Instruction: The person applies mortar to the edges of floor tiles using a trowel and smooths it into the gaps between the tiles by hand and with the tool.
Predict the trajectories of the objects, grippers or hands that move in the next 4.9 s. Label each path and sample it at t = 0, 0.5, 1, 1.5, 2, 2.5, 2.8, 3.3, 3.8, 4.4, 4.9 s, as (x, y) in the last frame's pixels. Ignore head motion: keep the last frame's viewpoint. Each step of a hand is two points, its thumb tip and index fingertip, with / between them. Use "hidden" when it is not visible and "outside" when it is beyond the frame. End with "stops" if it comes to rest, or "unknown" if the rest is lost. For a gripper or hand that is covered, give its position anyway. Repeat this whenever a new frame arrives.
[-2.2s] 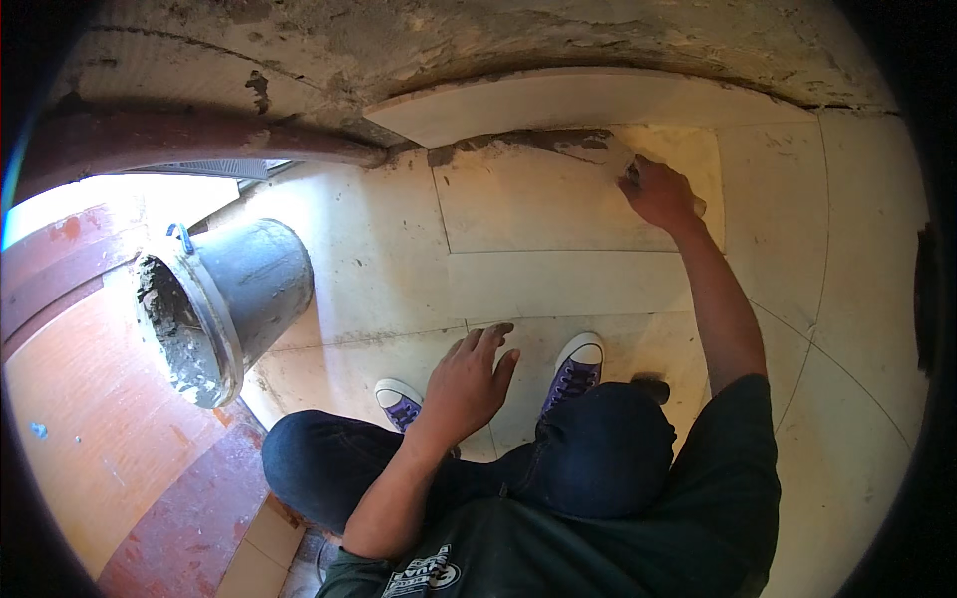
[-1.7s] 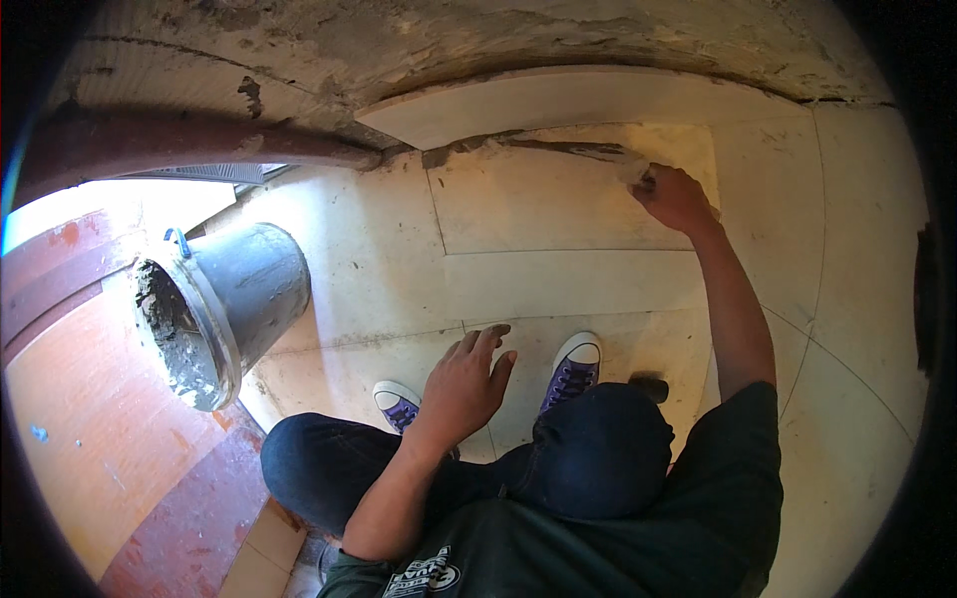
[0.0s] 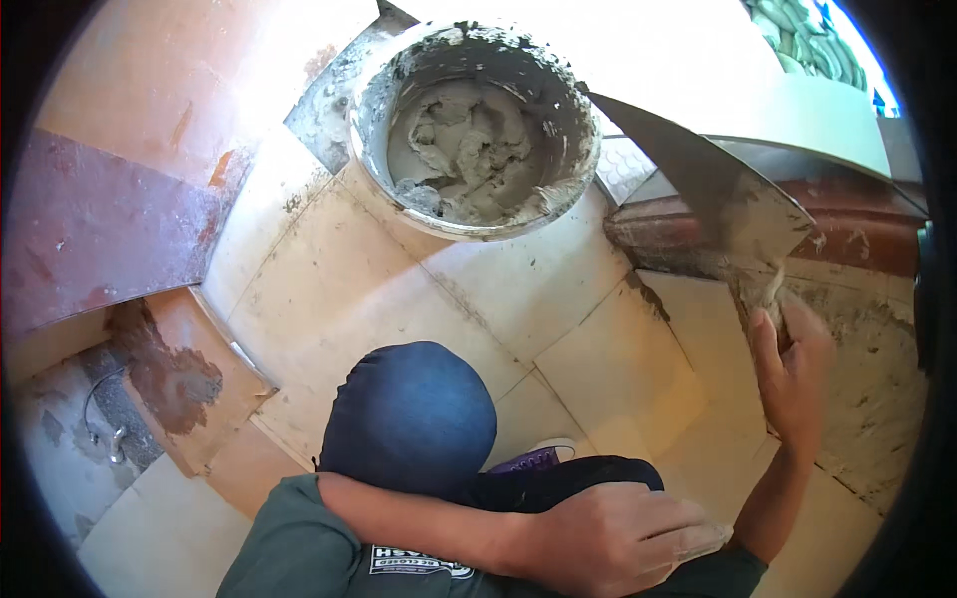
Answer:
pointed metal trowel with wooden handle: (743, 217) (686, 124) (677, 137) (641, 182) (679, 237) (640, 239) (612, 258) (628, 346) (664, 392) (678, 373) (685, 369)
left hand: (681, 557)/(727, 538) (678, 579)/(726, 563) (676, 579)/(723, 561) (674, 575)/(719, 561) (643, 544)/(688, 512) (651, 532)/(685, 501) (650, 533)/(685, 502) (629, 509)/(650, 480) (604, 446)/(609, 427) (599, 423)/(600, 406) (600, 423)/(601, 406)
right hand: (749, 318)/(758, 324) (770, 124)/(764, 107) (740, 128)/(731, 112) (694, 198)/(695, 173) (676, 282)/(689, 267) (665, 288)/(679, 270) (644, 297)/(659, 275) (636, 380)/(646, 370) (653, 417)/(660, 415) (675, 402)/(677, 404) (674, 394)/(677, 395)

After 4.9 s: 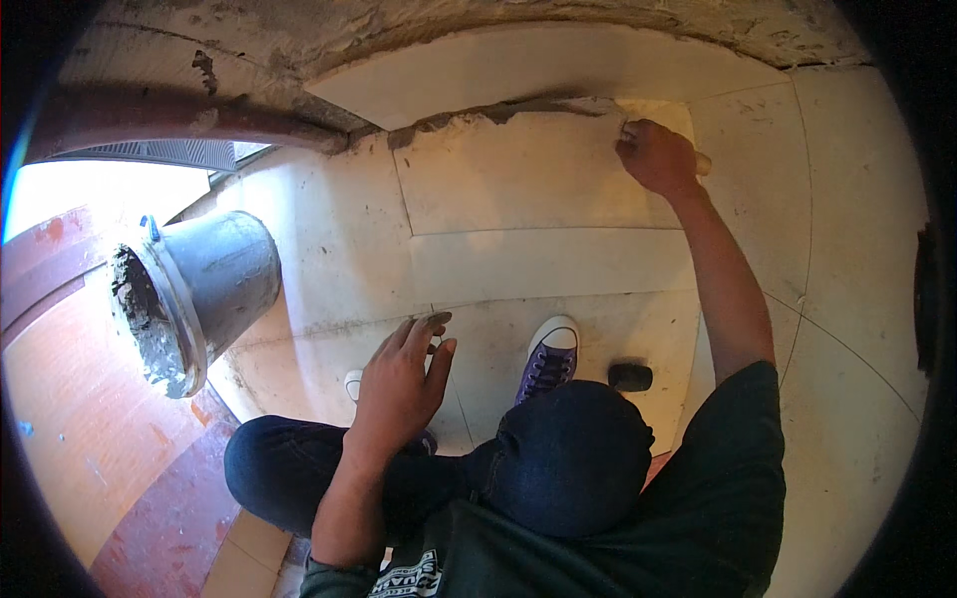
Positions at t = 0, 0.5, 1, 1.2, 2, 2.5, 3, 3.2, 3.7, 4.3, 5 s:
pointed metal trowel with wooden handle: (601, 109) (608, 129) (596, 120) (609, 123) (628, 126) (610, 121) (614, 133) (610, 126) (634, 132) (631, 99) (543, 163)
right hand: (621, 148)/(634, 142) (635, 166)/(641, 149) (619, 152)/(622, 142) (633, 160)/(638, 145) (651, 163)/(658, 147) (628, 157)/(634, 143) (639, 169)/(647, 153) (631, 163)/(639, 147) (654, 163)/(665, 152) (654, 138)/(667, 129) (559, 212)/(573, 208)

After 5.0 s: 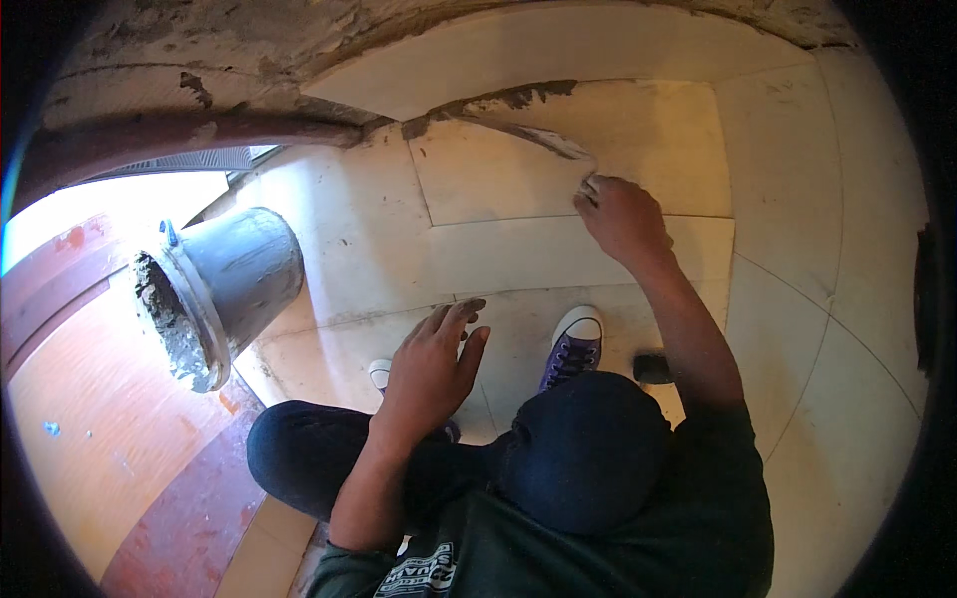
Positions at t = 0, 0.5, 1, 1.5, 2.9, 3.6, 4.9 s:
pointed metal trowel with wooden handle: (565, 148) (550, 124) (611, 118) (671, 122) (649, 162) (225, 268) (211, 154)
left hand: (487, 332)/(481, 307) (487, 332)/(481, 307) (488, 332)/(483, 307) (486, 330)/(481, 305) (479, 354)/(475, 322) (409, 536)/(401, 495) (241, 558)/(196, 518)
right hand: (582, 199)/(597, 195) (571, 176)/(591, 175) (630, 165)/(649, 169) (680, 166)/(698, 174) (665, 210)/(675, 198) (266, 297)/(292, 254) (229, 166)/(193, 148)

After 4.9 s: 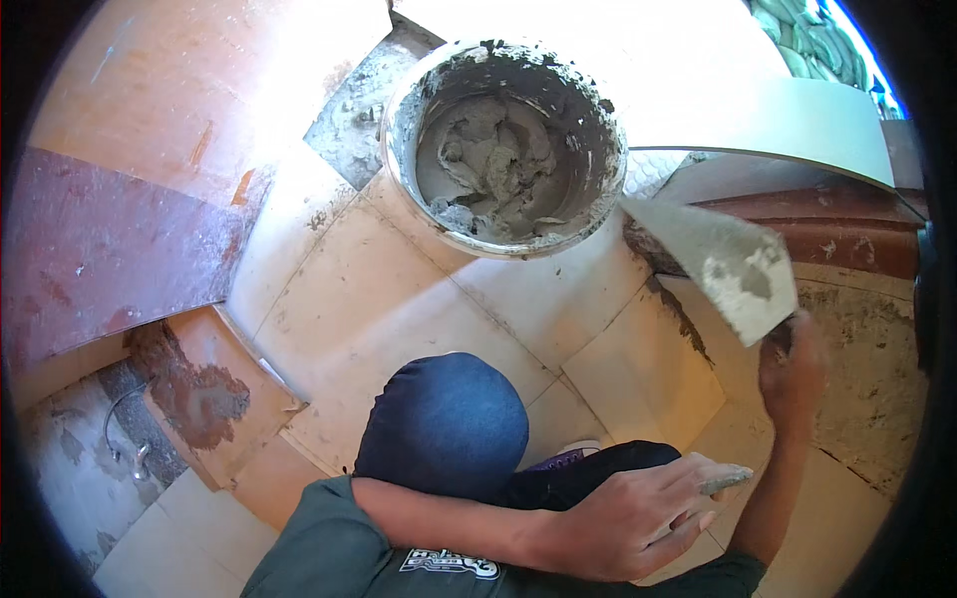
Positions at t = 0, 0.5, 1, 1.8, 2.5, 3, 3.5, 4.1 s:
pointed metal trowel with wooden handle: (743, 274) (719, 219) (667, 136) (628, 182) (577, 204) (690, 352) (663, 403) (647, 398)
left hand: (701, 518)/(736, 471) (643, 464)/(666, 412) (583, 421)/(592, 352) (597, 389)/(608, 316) (620, 503)/(636, 440) (646, 444)/(645, 392) (727, 353)/(722, 318) (704, 267)/(686, 254)

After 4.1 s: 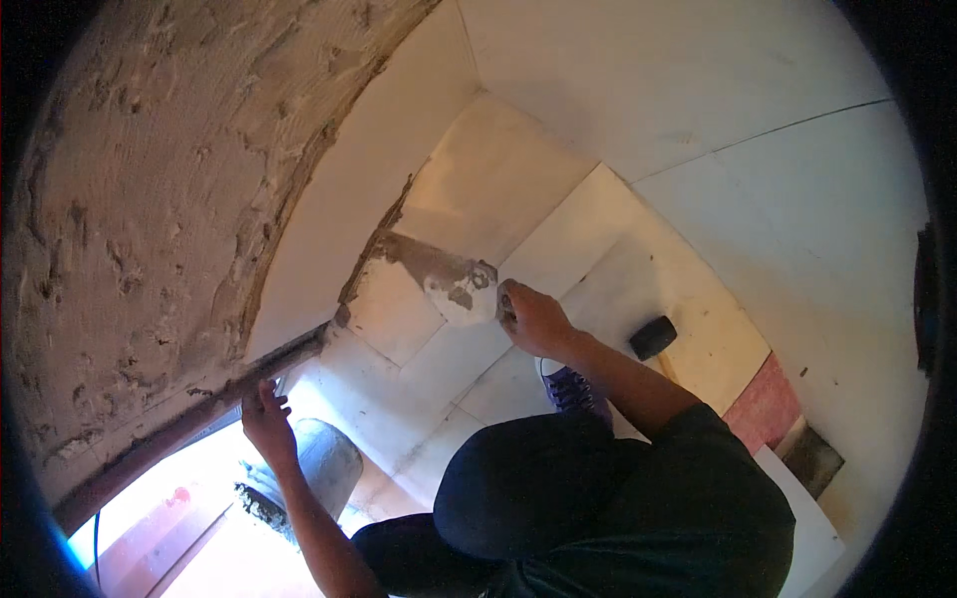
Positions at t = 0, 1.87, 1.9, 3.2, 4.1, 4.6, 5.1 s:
pointed metal trowel with wooden handle: (465, 289) (391, 252) (391, 253) (411, 276) (419, 266) (394, 284) (370, 327)
left hand: (260, 385)/(267, 384) (271, 402)/(278, 399) (271, 402)/(278, 399) (271, 405)/(276, 402) (271, 408)/(274, 403) stops
right hand: (504, 318)/(507, 300) (385, 292)/(391, 265) (391, 294)/(395, 268) (425, 309)/(419, 293) (437, 299)/(429, 286) (403, 320)/(399, 303) (380, 371)/(378, 352)

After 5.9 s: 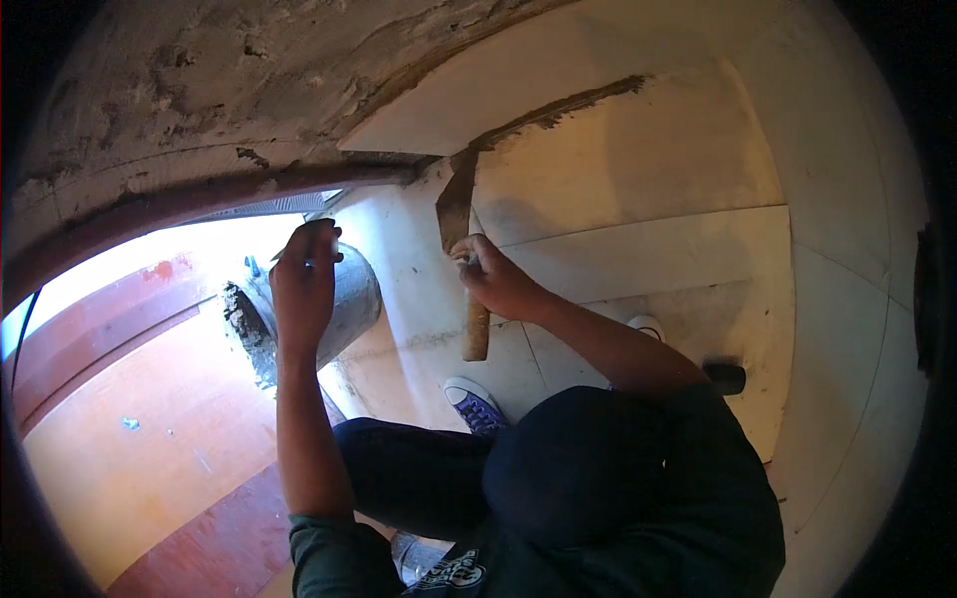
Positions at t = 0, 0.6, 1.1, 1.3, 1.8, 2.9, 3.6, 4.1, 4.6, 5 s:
pointed metal trowel with wooden handle: (456, 227) (477, 186) (480, 274) (444, 299) (224, 347) hidden (261, 364) stops
left hand: (328, 231)/(331, 229) (326, 232)/(331, 227) (259, 289)/(265, 266) (186, 431)/(176, 388) (194, 524)/(214, 522) (218, 542)/(192, 513) (242, 525)/(276, 502) (424, 240)/(440, 216) (453, 249)/(448, 259) (435, 266)/(436, 257)
right hand: (459, 271)/(457, 255) (496, 222)/(478, 212) (518, 306)/(501, 295) (479, 321)/(461, 313) (249, 349)/(239, 323) (274, 385)/(272, 368) (543, 244)/(536, 204) (745, 376)/(751, 376) (713, 325)/(724, 315) (661, 300)/(669, 296)

